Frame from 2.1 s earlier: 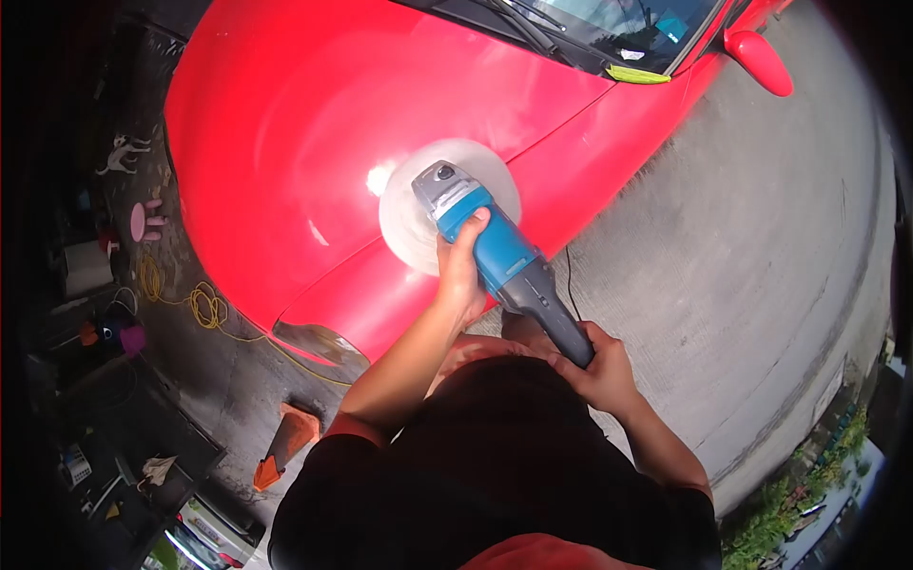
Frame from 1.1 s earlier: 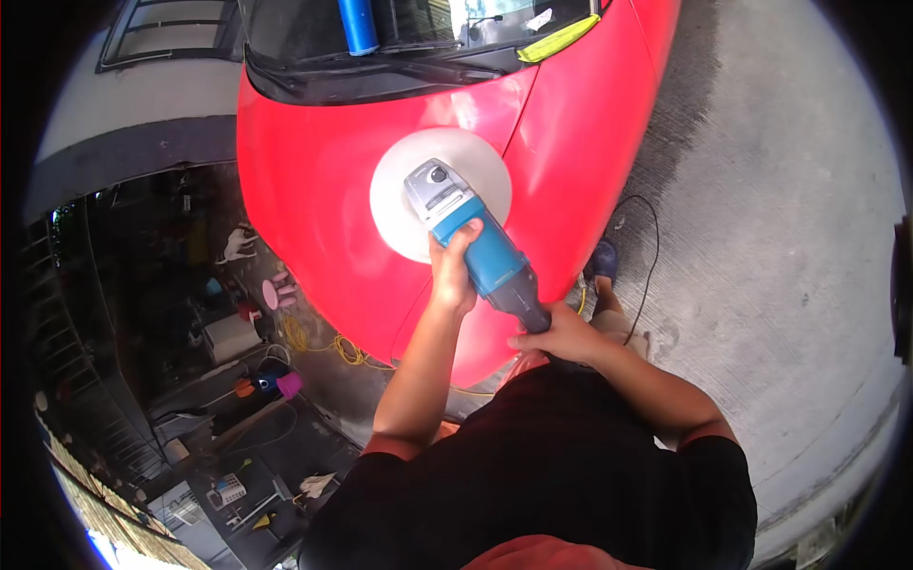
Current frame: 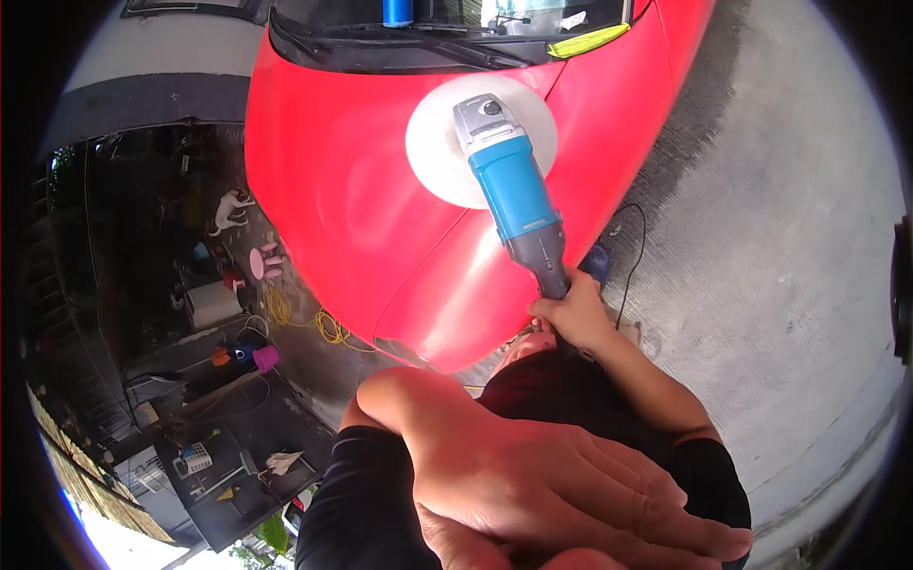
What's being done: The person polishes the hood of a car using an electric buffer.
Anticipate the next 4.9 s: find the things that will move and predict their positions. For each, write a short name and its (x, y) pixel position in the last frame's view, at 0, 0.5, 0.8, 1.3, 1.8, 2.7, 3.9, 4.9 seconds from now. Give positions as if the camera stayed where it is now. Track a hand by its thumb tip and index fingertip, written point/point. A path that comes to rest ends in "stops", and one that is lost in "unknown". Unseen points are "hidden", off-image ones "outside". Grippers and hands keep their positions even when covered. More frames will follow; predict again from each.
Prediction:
blue electric buffer with white pad: (506, 178) (499, 191) (477, 213) (465, 209) (424, 281) (376, 345) (450, 216) (399, 270)
left hand: outside (486, 528)/(551, 526) (487, 240)/(467, 259) (478, 213)/(443, 218) (420, 285)/(414, 285) (363, 338)/(378, 334) (447, 199)/(462, 187) (380, 267)/(399, 255)
right hand: (531, 303)/(536, 281) (529, 310)/(531, 286) (519, 326)/(523, 306) (507, 315)/(513, 300) (461, 362)/(471, 346) (414, 381)/(420, 363) (471, 314)/(481, 300) (447, 333)/(458, 318)

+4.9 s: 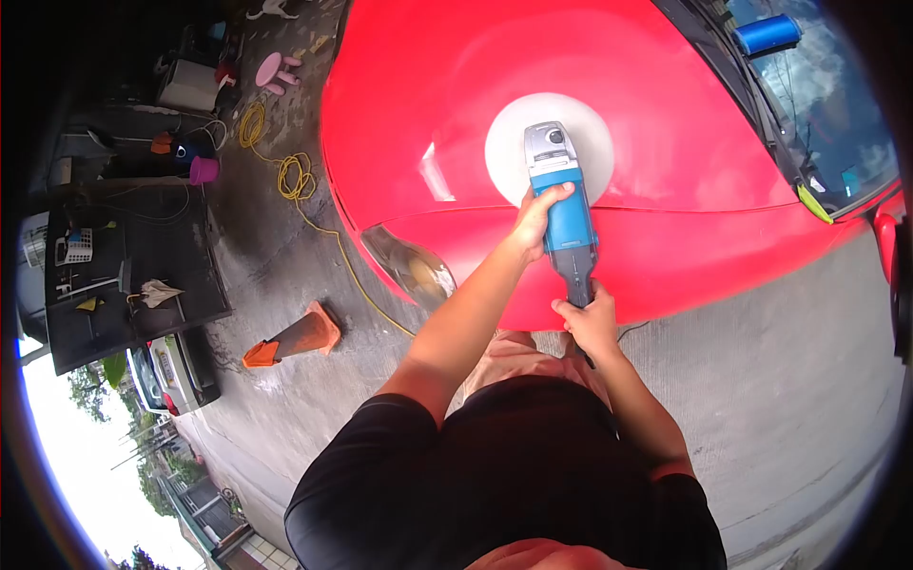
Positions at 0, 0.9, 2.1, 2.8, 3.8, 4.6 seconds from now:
blue electric buffer with white pad: (561, 199) (394, 242) (424, 247) (429, 248) (577, 219) (586, 237)
left hand: (569, 184)/(568, 184) (383, 225)/(404, 228) (424, 235)/(425, 230) (431, 234)/(432, 230) (596, 208)/(579, 198) (585, 231)/(582, 215)
right hand: (556, 301)/(571, 292) (426, 306)/(442, 285) (437, 331)/(447, 317) (446, 329)/(457, 313) (555, 320)/(567, 310) (549, 338)/(558, 324)

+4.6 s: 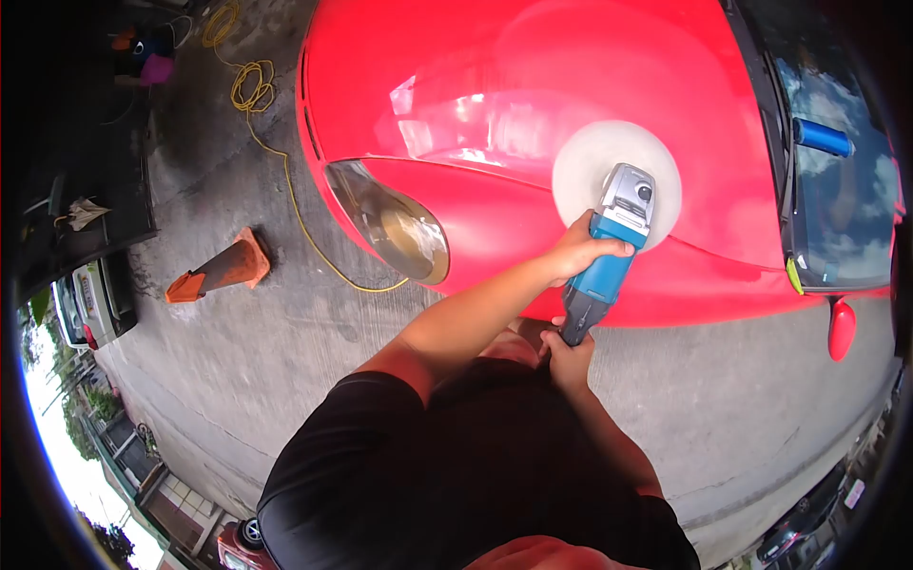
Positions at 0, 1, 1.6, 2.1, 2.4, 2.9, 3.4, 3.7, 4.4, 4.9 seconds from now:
blue electric buffer with white pad: (613, 245) (393, 181) (494, 63) (647, 44) (733, 89) (629, 35) (446, 75) (432, 138) (764, 162) (569, 78)
left hand: (631, 248)/(613, 220) (379, 159)/(409, 161) (496, 35)/(509, 54) (658, 24)/(650, 38) (749, 82)/(728, 81) (644, 23)/(630, 31) (433, 49)/(449, 57) (402, 114)/(426, 111) (780, 149)/(755, 145) (567, 50)/(565, 64)
right hand: (545, 332)/(555, 318) (419, 268)/(447, 232) (503, 188)/(520, 192) (628, 162)/(635, 169) (697, 188)/(699, 199) (617, 149)/(623, 163) (490, 181)/(515, 179) (485, 232)/(509, 221) (719, 257)/(712, 268) (589, 202)/(602, 205)

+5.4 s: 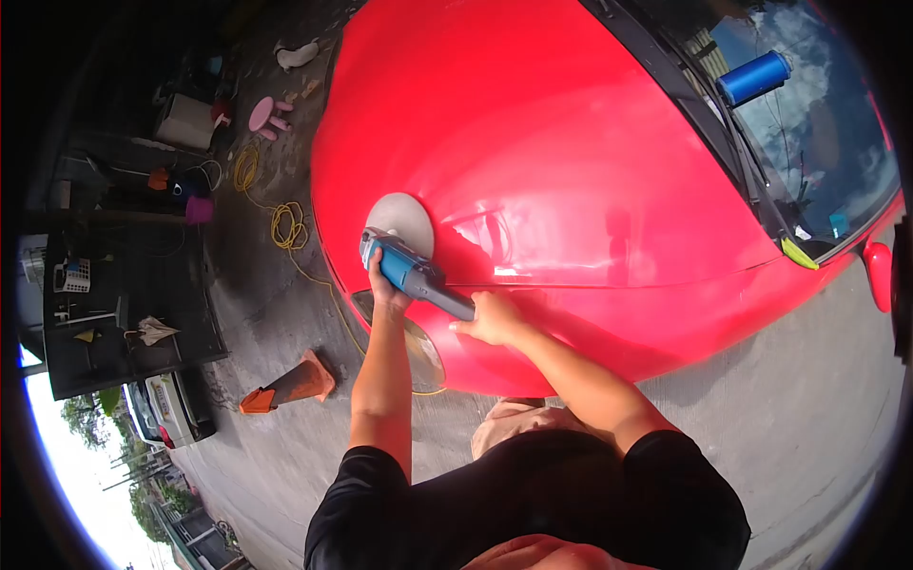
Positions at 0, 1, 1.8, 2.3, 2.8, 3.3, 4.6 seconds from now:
blue electric buffer with white pad: (398, 264) (579, 140) (403, 293) (606, 200) (638, 197) (434, 267) (589, 250)
left hand: (376, 247)/(401, 241) (586, 109)/(578, 120) (377, 273)/(402, 264) (605, 161)/(605, 171) (658, 177)/(640, 174) (417, 247)/(443, 242) (606, 232)/(598, 227)
right hand: (452, 329)/(477, 316) (596, 260)/(605, 270) (458, 352)/(479, 341) (620, 325)/(632, 324) (632, 320)/(638, 328) (492, 350)/(511, 323) (572, 363)/(587, 362)

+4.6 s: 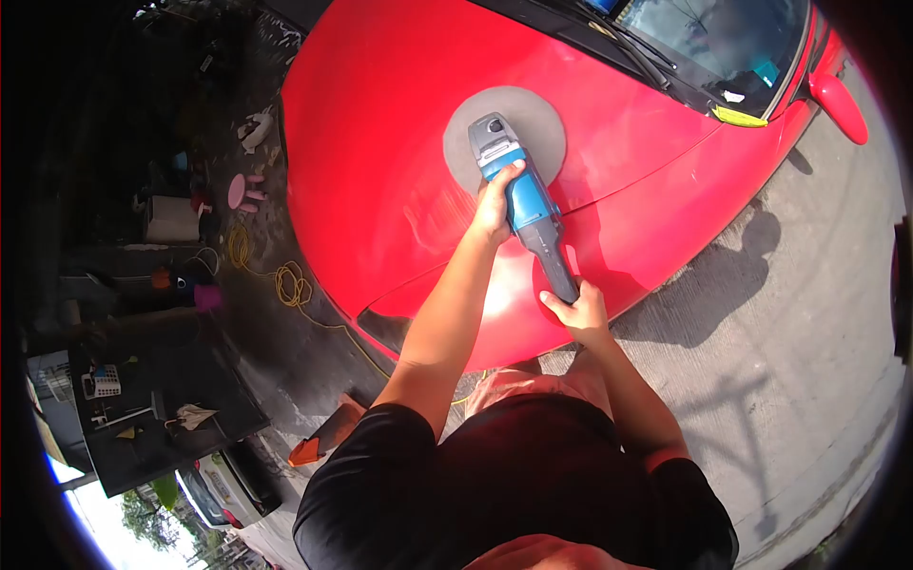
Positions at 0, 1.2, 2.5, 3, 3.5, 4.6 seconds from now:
blue electric buffer with white pad: (515, 185) (606, 151) (445, 254) (466, 213) (593, 99) (553, 60)
left hand: (518, 161)/(521, 165) (626, 132)/(607, 134) (442, 233)/(449, 235) (451, 185)/(469, 194) (593, 78)/(589, 92) (538, 31)/(551, 56)
right hand: (543, 294)/(561, 291) (591, 276)/(598, 286) (490, 349)/(503, 337) (520, 329)/(527, 316) (633, 236)/(641, 235) (624, 172)/(629, 171)

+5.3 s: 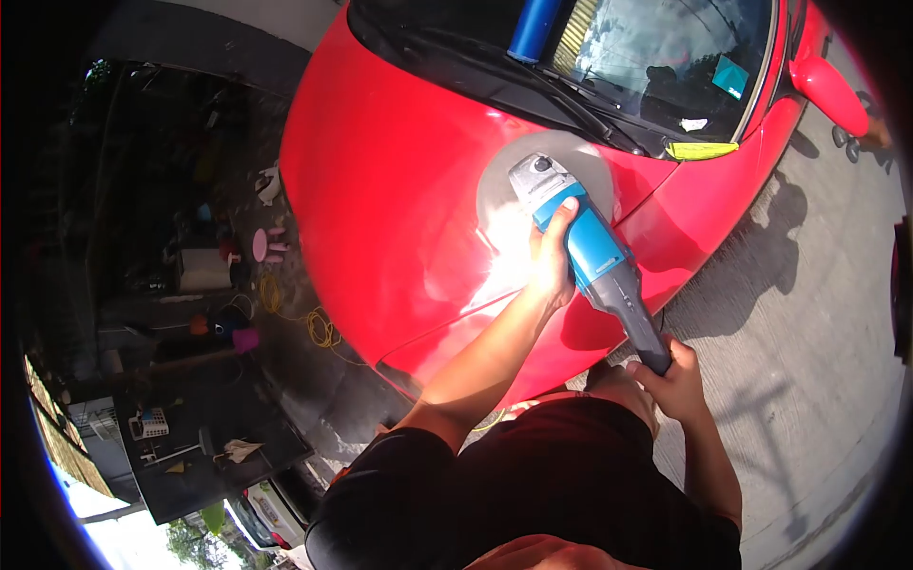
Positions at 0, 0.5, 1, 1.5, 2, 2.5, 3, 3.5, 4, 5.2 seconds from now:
blue electric buffer with white pad: (575, 231) (575, 240) (465, 181) (394, 149) (483, 181) (581, 254) (546, 233) (453, 167) (451, 162) (516, 260)
left hand: (568, 199)/(573, 203) (584, 215)/(556, 208) (460, 152)/(461, 154) (377, 127)/(405, 131) (462, 156)/(499, 163) (572, 228)/(583, 227) (561, 209)/(542, 199) (444, 137)/(454, 143) (437, 131)/(458, 142) (515, 235)/(512, 228)
right hand: (631, 367)/(642, 351) (598, 377)/(604, 361) (513, 296)/(525, 287) (454, 227)/(473, 220) (566, 294)/(588, 284) (652, 382)/(666, 368) (557, 365)/(565, 361) (500, 284)/(511, 275) (503, 277)/(518, 268) (551, 379)/(565, 367)

